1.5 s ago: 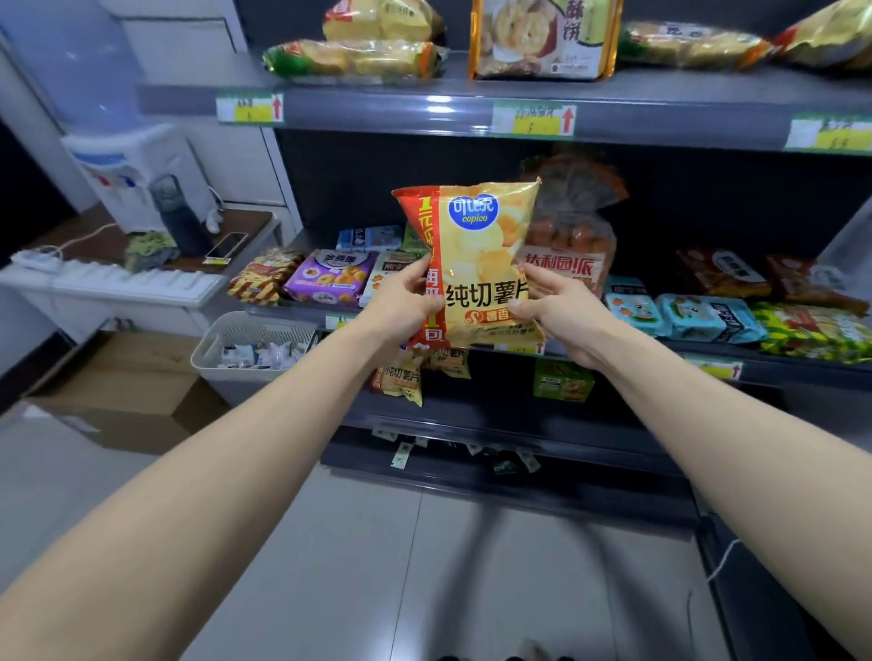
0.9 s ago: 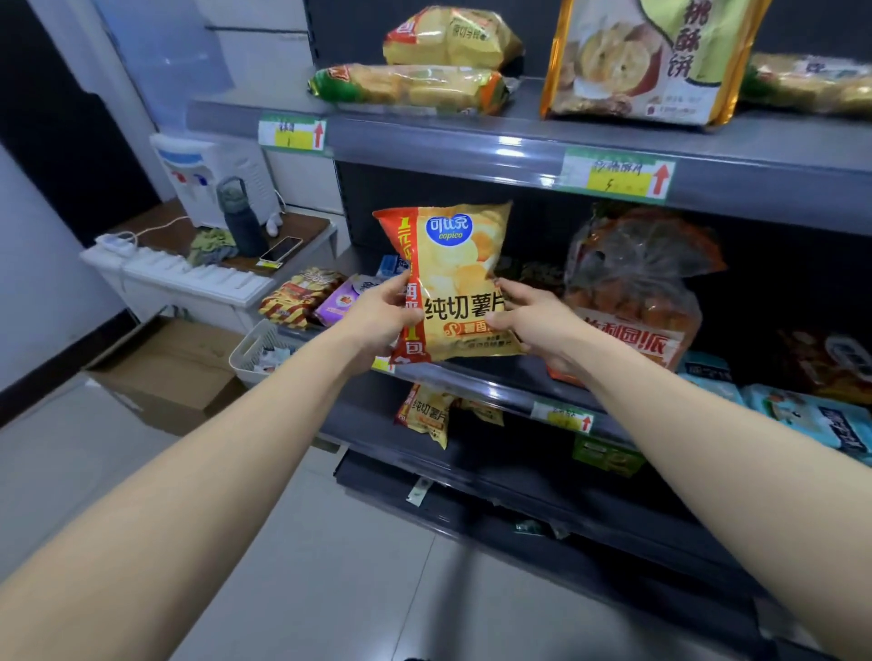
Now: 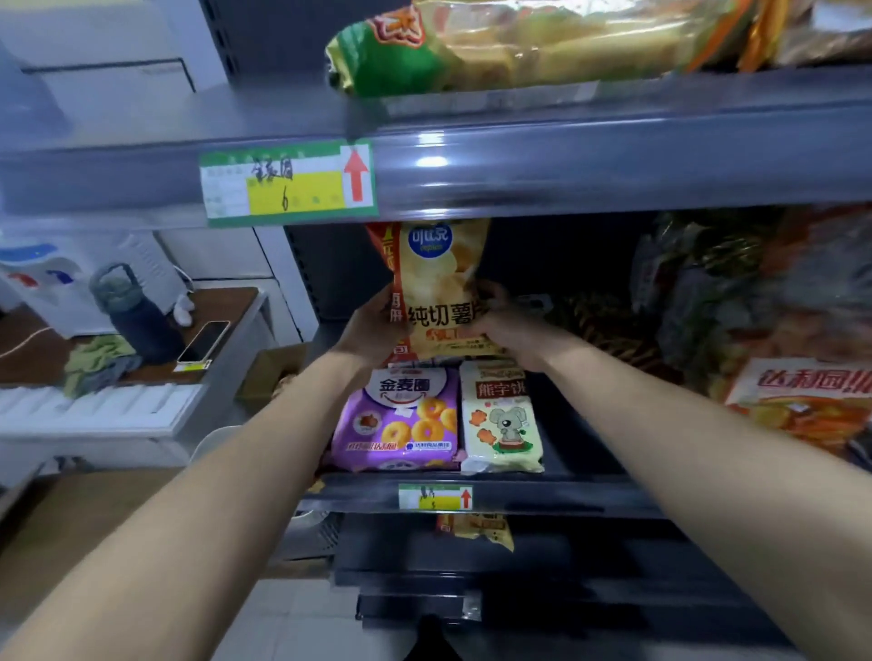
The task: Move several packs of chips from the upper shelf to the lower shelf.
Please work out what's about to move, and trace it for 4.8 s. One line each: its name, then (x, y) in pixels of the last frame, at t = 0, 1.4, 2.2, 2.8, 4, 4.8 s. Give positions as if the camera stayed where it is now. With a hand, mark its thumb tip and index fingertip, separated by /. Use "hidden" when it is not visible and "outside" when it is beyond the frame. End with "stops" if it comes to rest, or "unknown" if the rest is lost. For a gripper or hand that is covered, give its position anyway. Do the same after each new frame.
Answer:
yellow and red potato chip bag: (436, 289) (458, 272) (438, 281) (445, 285) (456, 311) (456, 311)
left hand: (412, 329)/(418, 294) (434, 313)/(433, 287) (414, 322)/(414, 304) (417, 318)/(416, 305) (434, 336)/(427, 320) (729, 256)/(696, 176)
right hand: (452, 338)/(471, 291) (457, 304)/(461, 293) (452, 323)/(453, 319) (468, 322)/(478, 311) (464, 340)/(469, 317) (761, 280)/(691, 203)

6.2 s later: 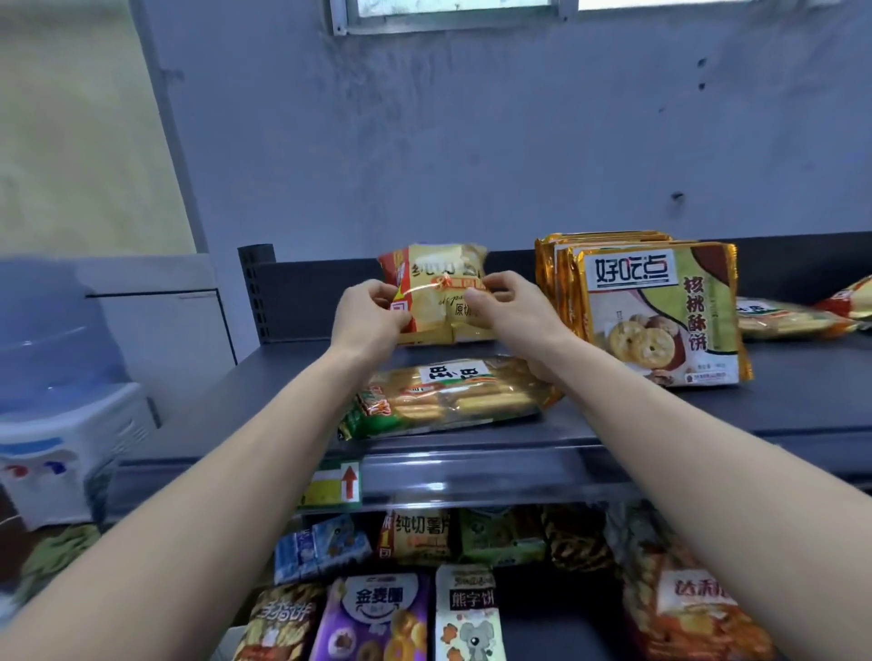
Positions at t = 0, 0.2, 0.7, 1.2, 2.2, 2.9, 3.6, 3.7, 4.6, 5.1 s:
yellow and red potato chip bag: (437, 292) (441, 263) (559, 399) outside (412, 513) (401, 510) (449, 507) (442, 508) (414, 512) (418, 507)
purple ring snack pack: (375, 617) (375, 617) (375, 617) (375, 617) (375, 617) (375, 617) (463, 639) stops
white koala biscuit pack: (469, 613) (469, 613) (469, 613) (469, 613) (469, 613) (488, 648) (562, 614) (557, 613) (573, 611) (573, 611)
left hand: (408, 307)/(407, 293) (407, 305)/(397, 284) (532, 445)/(482, 477) outside (393, 560)/(380, 512) (384, 554)/(372, 501) (427, 553)/(409, 499) (421, 552)/(403, 497) (408, 571)/(384, 513) (415, 574)/(383, 505)
right hand: (466, 287)/(477, 277) (489, 269)/(488, 265) (650, 413)/(676, 435) outside (428, 569)/(453, 515) (415, 570)/(430, 511) (465, 560)/(478, 503) (466, 565)/(470, 504) (455, 573)/(451, 520) (451, 560)/(447, 509)

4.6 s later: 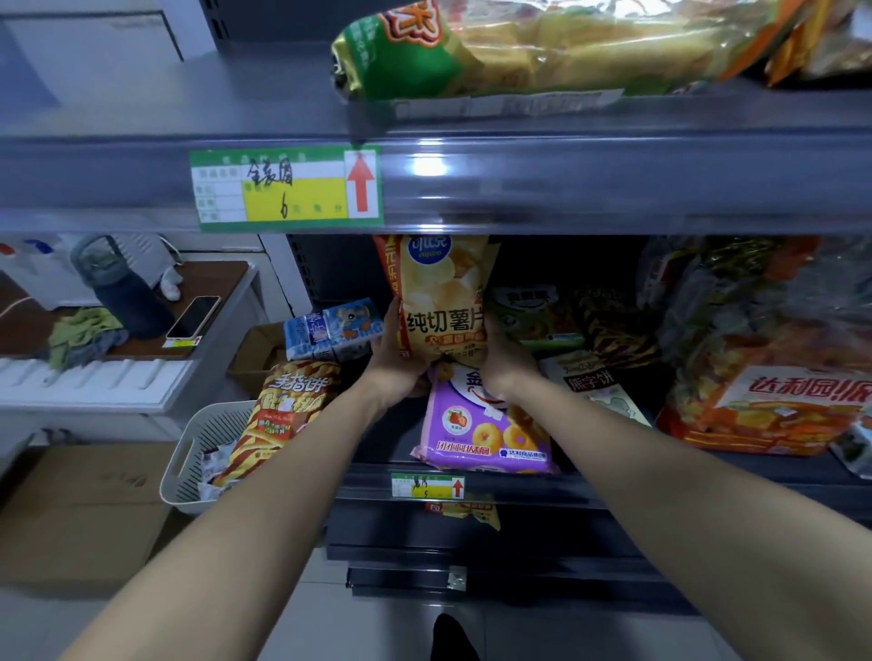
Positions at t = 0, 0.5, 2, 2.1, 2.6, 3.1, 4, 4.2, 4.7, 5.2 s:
yellow and red potato chip bag: (440, 297) (445, 292) (451, 299) (450, 299) (444, 310) (435, 358) (451, 336) (453, 340) (490, 363) hidden
purple ring snack pack: (484, 420) (482, 416) (481, 422) (481, 421) (530, 402) (551, 399) (545, 405) stops
left hand: (433, 354)/(406, 295) (441, 357)/(404, 286) (422, 344)/(387, 334) (422, 346)/(407, 356) (464, 339)/(464, 354) (437, 364)/(371, 349) (444, 367)/(408, 350) (438, 375)/(405, 354) (509, 405)/(470, 363) outside
right hand: (485, 359)/(483, 309) (481, 347)/(480, 296) (485, 341)/(492, 355) (489, 347)/(496, 354) (516, 330)/(523, 327) (477, 359)/(466, 348) (478, 358)/(481, 339) (480, 372)/(480, 336) (536, 411)/(530, 356) outside

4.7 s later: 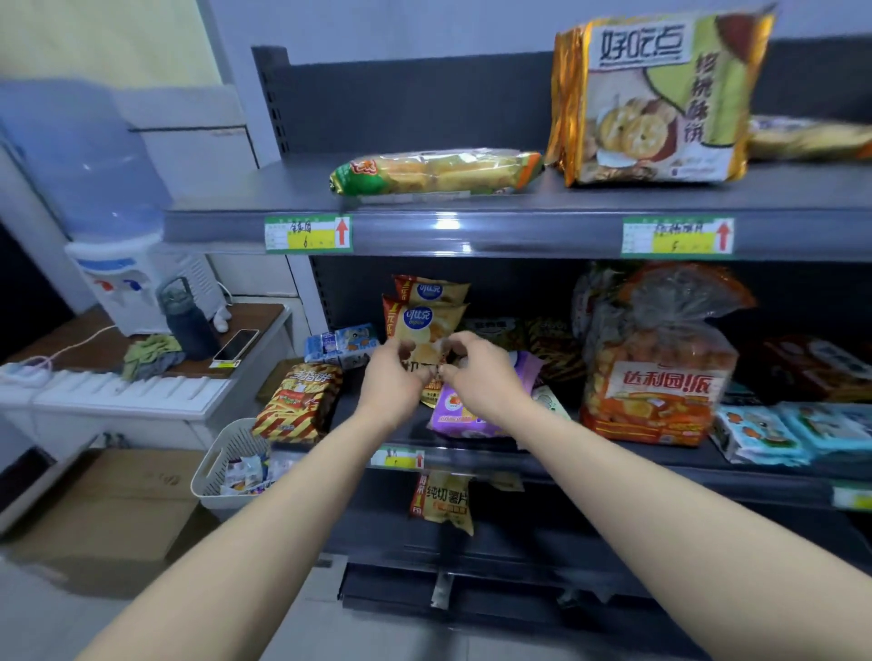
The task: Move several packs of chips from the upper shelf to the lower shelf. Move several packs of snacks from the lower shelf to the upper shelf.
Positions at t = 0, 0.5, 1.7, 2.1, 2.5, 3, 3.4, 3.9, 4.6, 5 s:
yellow and red potato chip bag: hidden outside outside outside outside outside outside outside (719, 286) (442, 368)
left hand: (431, 365)/(413, 342) (593, 274)/(569, 228) outside outside outside outside outside outside (739, 357)/(687, 311) (427, 425)/(407, 388)
right hand: (441, 364)/(446, 336) (598, 271)/(598, 223) outside outside outside outside outside outside (856, 346)/(827, 242) (485, 415)/(498, 339)

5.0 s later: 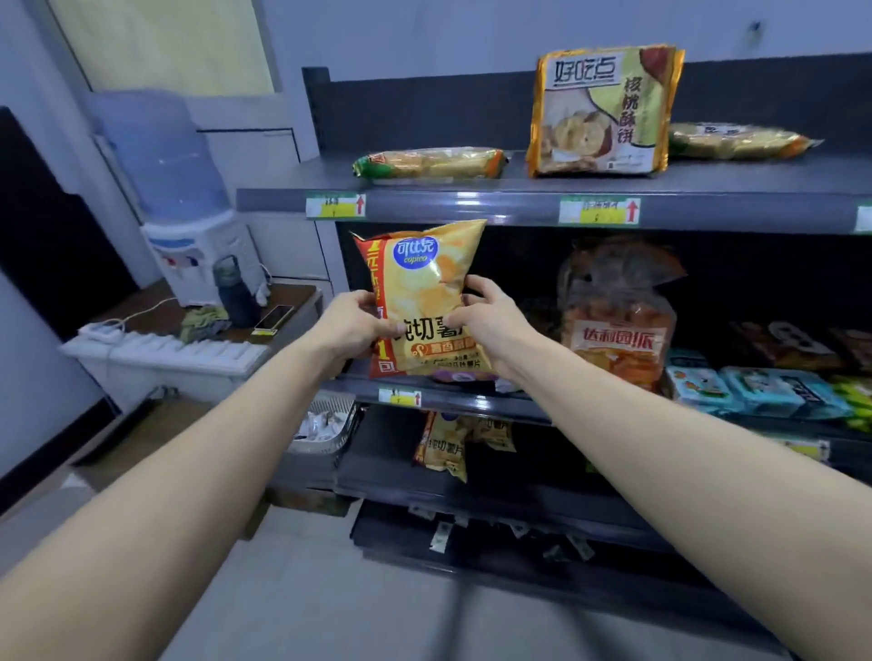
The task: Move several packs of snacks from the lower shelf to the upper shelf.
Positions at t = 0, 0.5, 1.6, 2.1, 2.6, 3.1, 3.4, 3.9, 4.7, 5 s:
yellow and red potato chip bag: (424, 300) (391, 307) (412, 330) (413, 332) (409, 328) (403, 325) (403, 325) (403, 325) (412, 333) (423, 335)
purple ring snack pack: (480, 345) (480, 345) (480, 345) (480, 345) (480, 345) (481, 344) (481, 347) (487, 344) (478, 335) (495, 330)
left hand: (405, 327)/(396, 308) (366, 321)/(358, 300) (393, 347)/(386, 323) (393, 347)/(384, 329) (383, 333)/(376, 326) (452, 351)/(447, 346) (449, 352)/(446, 346) (439, 351)/(444, 353) (409, 352)/(379, 320) (411, 352)/(390, 317)
right hand: (445, 323)/(463, 279) (391, 327)/(414, 300) (422, 347)/(432, 328) (421, 347)/(437, 333) (440, 342)/(453, 327) (494, 350)/(517, 340) (500, 353)/(519, 348) (524, 344)/(519, 341) (515, 335)/(509, 326) (531, 337)/(532, 325)

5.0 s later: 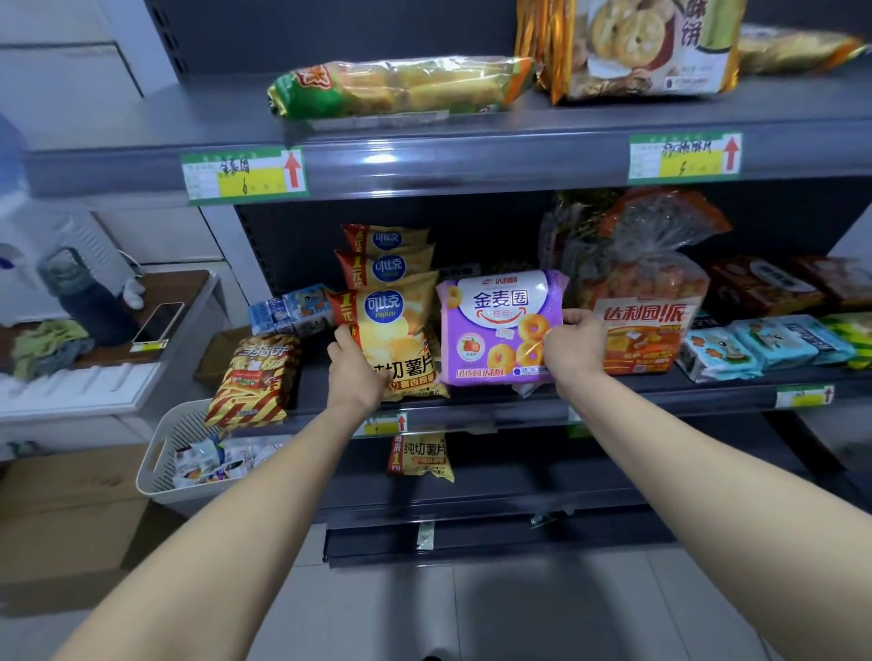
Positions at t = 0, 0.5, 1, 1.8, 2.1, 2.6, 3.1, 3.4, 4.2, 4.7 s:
purple ring snack pack: (500, 327) (496, 327) (471, 345) outside outside outside (255, 6) (252, 6) outside outside
left hand: (392, 374)/(351, 329) (395, 339)/(393, 345) (418, 369)/(412, 365) outside outside outside (206, 25)/(199, 5) (203, 16)/(196, 6) outside outside
right hand: (556, 335)/(550, 316) (555, 328)/(558, 312) (534, 349)/(538, 323) (523, 2)/outside outside outside (297, 16)/outside (285, 23)/outside outside outside

